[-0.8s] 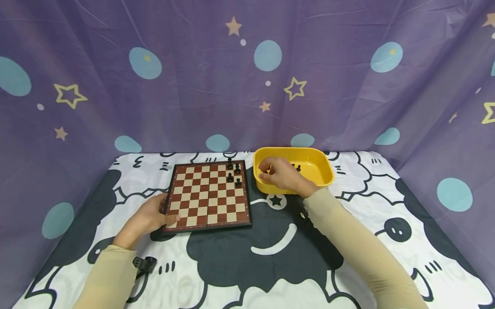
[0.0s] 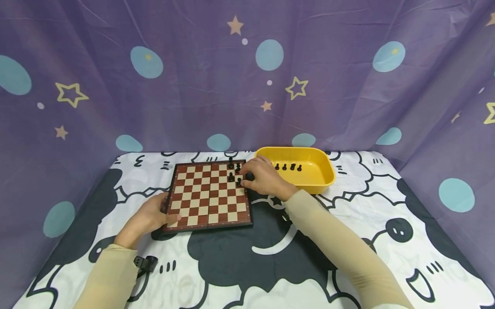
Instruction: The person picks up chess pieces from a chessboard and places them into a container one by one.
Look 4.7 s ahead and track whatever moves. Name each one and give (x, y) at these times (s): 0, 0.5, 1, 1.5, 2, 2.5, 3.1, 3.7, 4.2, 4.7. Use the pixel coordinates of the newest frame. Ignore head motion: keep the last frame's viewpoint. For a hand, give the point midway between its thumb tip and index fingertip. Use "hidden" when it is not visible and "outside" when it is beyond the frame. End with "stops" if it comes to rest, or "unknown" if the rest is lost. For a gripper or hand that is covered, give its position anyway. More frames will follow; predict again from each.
black chess pawn: (239, 183) (239, 183) (239, 182) (239, 181) (245, 179) (265, 172) (277, 170) stops
right hand: (235, 179) (232, 181) (231, 181) (232, 180) (239, 176) (257, 170) (270, 168) stops

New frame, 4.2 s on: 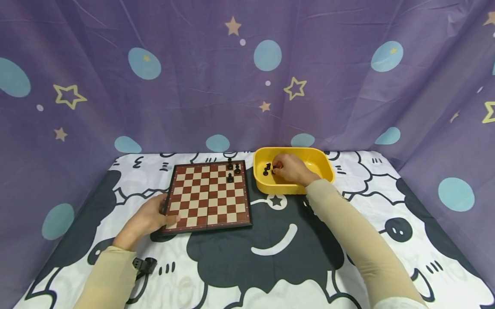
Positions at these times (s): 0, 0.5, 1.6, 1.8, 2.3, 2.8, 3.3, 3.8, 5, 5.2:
right hand: (268, 168) (269, 170) (271, 170) (270, 170) (268, 174) (251, 179) (232, 179) (224, 176) stops

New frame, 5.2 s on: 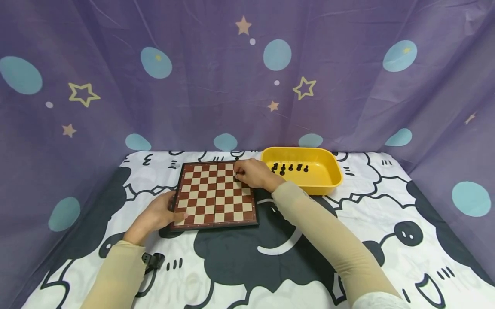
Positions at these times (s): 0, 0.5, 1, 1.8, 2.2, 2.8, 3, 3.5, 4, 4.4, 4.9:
black chess bishop: (237, 177) (239, 176) (256, 175) (286, 171) (292, 171) stops
right hand: (229, 174) (232, 173) (248, 173) (280, 170) (285, 169) (285, 168) (285, 169) (286, 169) (290, 169) (291, 171) (283, 174)

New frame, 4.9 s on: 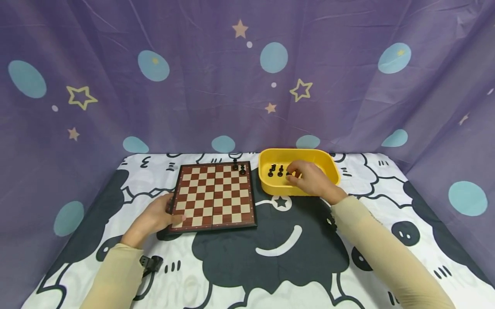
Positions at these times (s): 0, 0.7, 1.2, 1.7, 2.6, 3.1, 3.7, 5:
black chess piece: (242, 170) (242, 170) (242, 170) (242, 170) (242, 169) (243, 168) (258, 168) (297, 171)
right hand: (281, 175) (256, 173) (242, 168) (236, 166) (234, 167) (236, 165) (254, 166) (291, 169)

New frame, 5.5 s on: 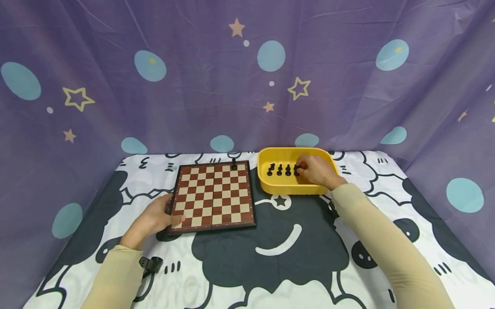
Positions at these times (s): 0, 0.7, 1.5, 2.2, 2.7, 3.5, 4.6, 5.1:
tall black chess piece: (234, 164) (234, 164) (234, 164) (234, 164) (234, 164) (234, 164) (234, 163) (244, 159)
right hand: (292, 168) (294, 167) (293, 170) (263, 171) (242, 167) (228, 160) (226, 160) (235, 157)

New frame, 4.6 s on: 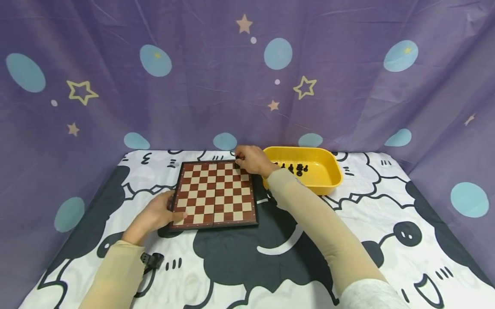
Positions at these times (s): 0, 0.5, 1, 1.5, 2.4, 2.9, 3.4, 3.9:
tall black chess piece: (237, 161) (247, 157) (266, 162) (292, 166) (309, 170) stops
right hand: (230, 158) (238, 155) (259, 159) (284, 164) (303, 166) stops

